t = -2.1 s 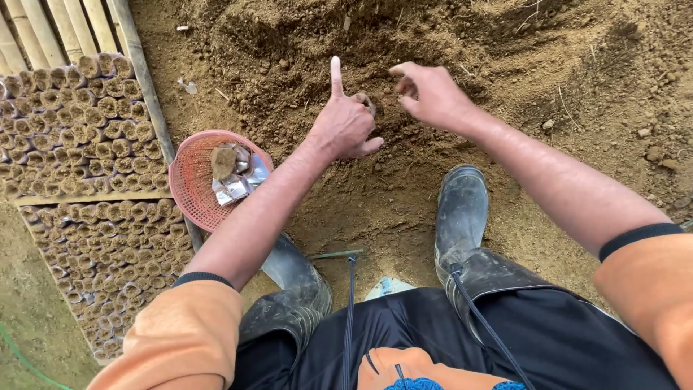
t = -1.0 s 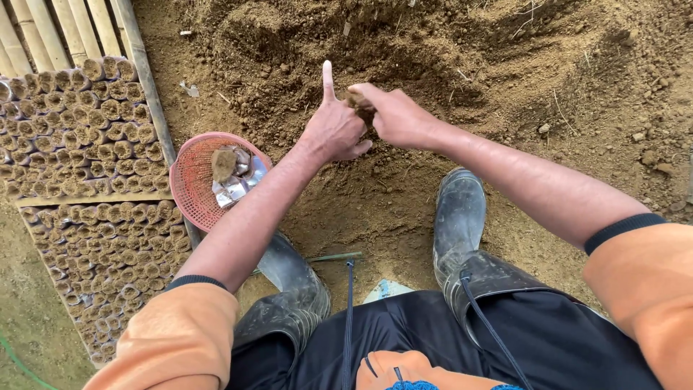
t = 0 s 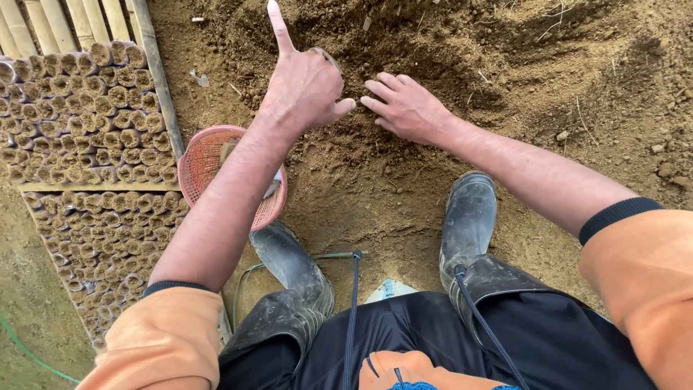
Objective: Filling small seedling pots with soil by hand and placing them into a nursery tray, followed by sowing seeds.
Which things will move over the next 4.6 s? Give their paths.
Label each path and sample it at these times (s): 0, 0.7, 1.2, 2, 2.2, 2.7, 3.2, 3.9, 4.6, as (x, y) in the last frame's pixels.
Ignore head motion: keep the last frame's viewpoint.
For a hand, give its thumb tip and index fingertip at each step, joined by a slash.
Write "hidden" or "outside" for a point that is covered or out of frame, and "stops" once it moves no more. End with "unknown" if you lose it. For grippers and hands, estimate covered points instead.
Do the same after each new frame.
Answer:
small plastic seedling bag: (325, 60) (381, 112) (380, 111) (382, 104) (382, 107) (382, 106) (377, 110) stops
left hand: (350, 95)/(312, 93) (386, 138)/(362, 136) (387, 134)/(377, 123) (385, 129)/(362, 123) (385, 133)/(364, 128) (386, 135)/(369, 126) (387, 141)/(369, 129) stops
right hand: (376, 121)/(364, 93) (430, 90)/(418, 91) (411, 111)/(388, 84) (417, 121)/(403, 90) (411, 118)/(407, 116) (395, 107)/(383, 85) (408, 114)/(399, 87) (408, 103)/(397, 92) (415, 112)/(400, 89)

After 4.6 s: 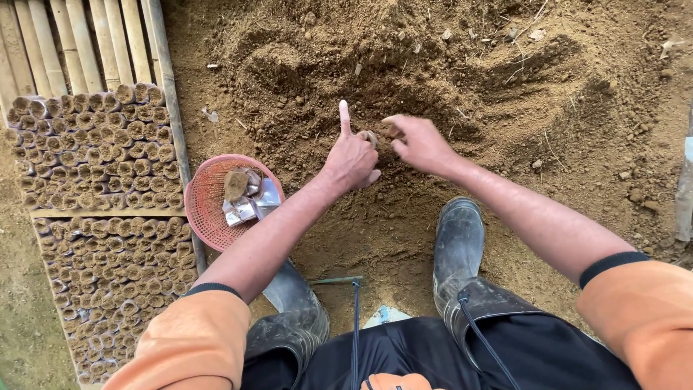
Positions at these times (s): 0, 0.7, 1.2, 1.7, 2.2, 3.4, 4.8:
small plastic seedling bag: (368, 141) (353, 137) (353, 138) (352, 137) (352, 137) (371, 150) (370, 143)
left hand: (373, 165)/(355, 160) (356, 165)/(343, 151) (355, 162)/(347, 141) (353, 162)/(347, 141) (352, 162)/(345, 140) (375, 169)/(359, 163) (370, 166)/(355, 157)
right hand: (399, 140)/(385, 120) (397, 148)/(390, 141) (391, 133)/(385, 129) (388, 135)/(393, 132) (387, 131)/(388, 121) (389, 155)/(365, 126) (383, 154)/(360, 124)

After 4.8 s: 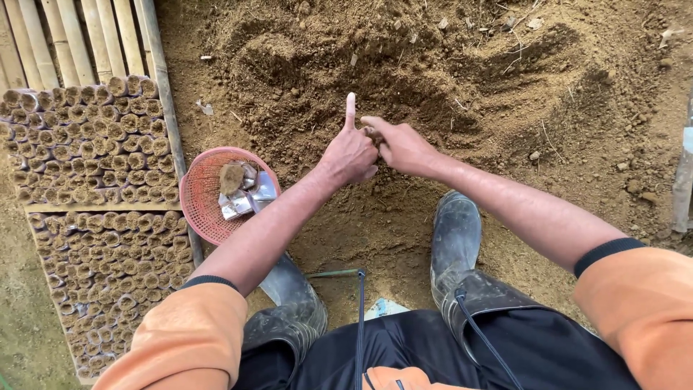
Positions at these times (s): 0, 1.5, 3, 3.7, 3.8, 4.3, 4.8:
small plastic seedling bag: (369, 136) (371, 137) (357, 134) (341, 120) (343, 124) (373, 134) (372, 131)
left hand: (369, 159)/(354, 150) (368, 166)/(353, 155) (360, 160)/(344, 154) (354, 144)/(322, 144) (352, 148)/(326, 148) (375, 159)/(363, 154) (375, 157)/(365, 151)
right hand: (382, 148)/(359, 117) (395, 145)/(387, 139) (395, 149)/(392, 124) (371, 149)/(371, 141) (380, 135)/(374, 134) (396, 101)/(393, 120) (384, 135)/(381, 123)

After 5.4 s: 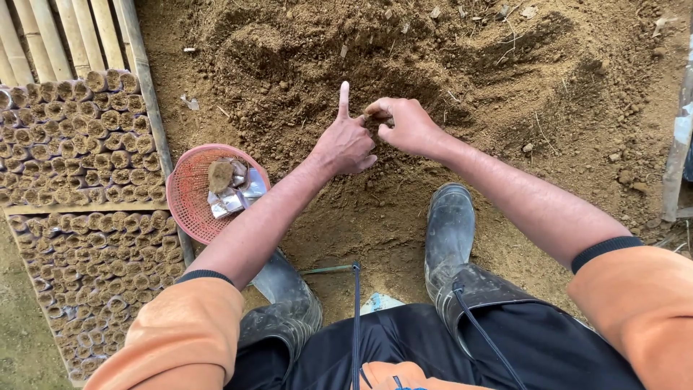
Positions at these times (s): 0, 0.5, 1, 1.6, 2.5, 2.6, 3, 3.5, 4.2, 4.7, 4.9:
left hand: (367, 150)/(358, 140) (367, 149)/(355, 137) (368, 150)/(350, 144) (368, 150)/(347, 146) (370, 153)/(346, 153) (369, 151)/(348, 148) (367, 149)/(349, 144) (364, 150)/(349, 142) (369, 138)/(352, 147) (344, 90)/(379, 110) (356, 96)/(380, 105)
right hand: (383, 129)/(370, 111) (388, 130)/(367, 107) (378, 125)/(372, 109) (395, 102)/(392, 91) (401, 99)/(397, 79) (401, 103)/(393, 93) (389, 140)/(376, 122) (377, 121)/(368, 103) (380, 121)/(365, 103) (378, 122)/(373, 101) (383, 118)/(379, 98)

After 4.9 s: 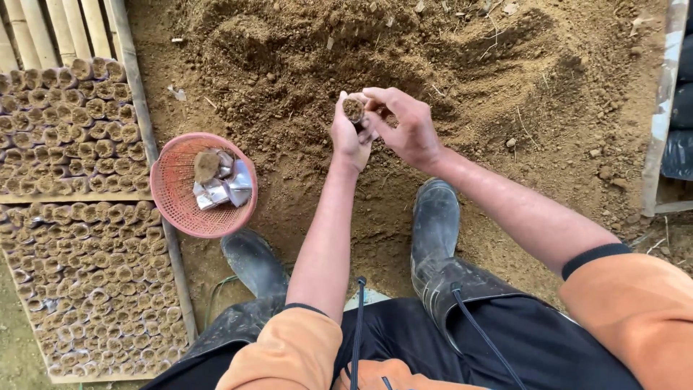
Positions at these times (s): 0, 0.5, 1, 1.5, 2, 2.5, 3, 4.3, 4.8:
small plastic seedling bag: (353, 110) (359, 105) (356, 105) (348, 106) (307, 97) (311, 99) (319, 105) (326, 106) (310, 101)
left hand: (341, 91)/(365, 100) (351, 88)/(367, 94) (343, 90)/(365, 90) (340, 89)/(352, 94) (299, 83)/(314, 88) (302, 85)/(315, 86) (312, 93)/(322, 93) (315, 92)/(331, 94) (299, 90)/(314, 88)
right hand: (367, 112)/(362, 92) (368, 106)/(352, 91) (369, 104)/(344, 101) (374, 102)/(349, 91) (377, 131)/(364, 112) (366, 115)/(363, 120) (388, 84)/(371, 88) (384, 83)/(378, 86) (384, 92)/(387, 105)

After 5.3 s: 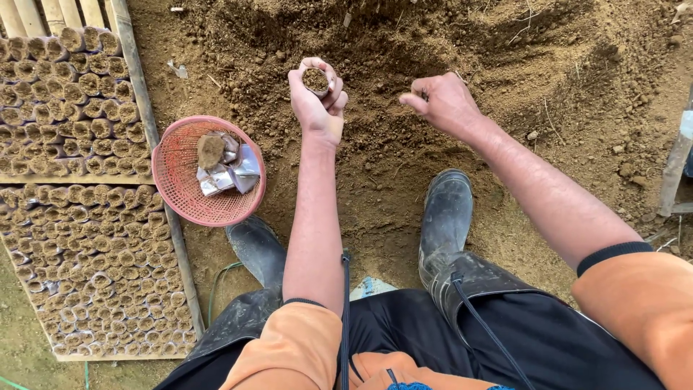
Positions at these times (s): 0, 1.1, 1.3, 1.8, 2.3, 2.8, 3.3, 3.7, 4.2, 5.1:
small plastic seedling bag: (315, 81) (311, 77) (311, 77) (311, 77) (316, 80) (344, 91) (363, 89) (366, 93) (372, 101) (313, 80)
left hand: (304, 67)/(319, 66) (299, 62)/(316, 61) (299, 62)/(317, 61) (299, 64)/(317, 61) (304, 66)/(322, 66) (335, 78)/(353, 77) (351, 77)/(370, 75) (359, 76)/(381, 82) (366, 77)/(387, 88) (303, 62)/(327, 68)
right hand: (402, 97)/(416, 113) (402, 83)/(430, 103) (401, 85)/(435, 106) (405, 129)/(393, 96) (408, 94)/(404, 106) (409, 61)/(391, 64) (380, 104)/(384, 61) (369, 121)/(362, 79) (369, 118)/(360, 86) (400, 125)/(397, 107)

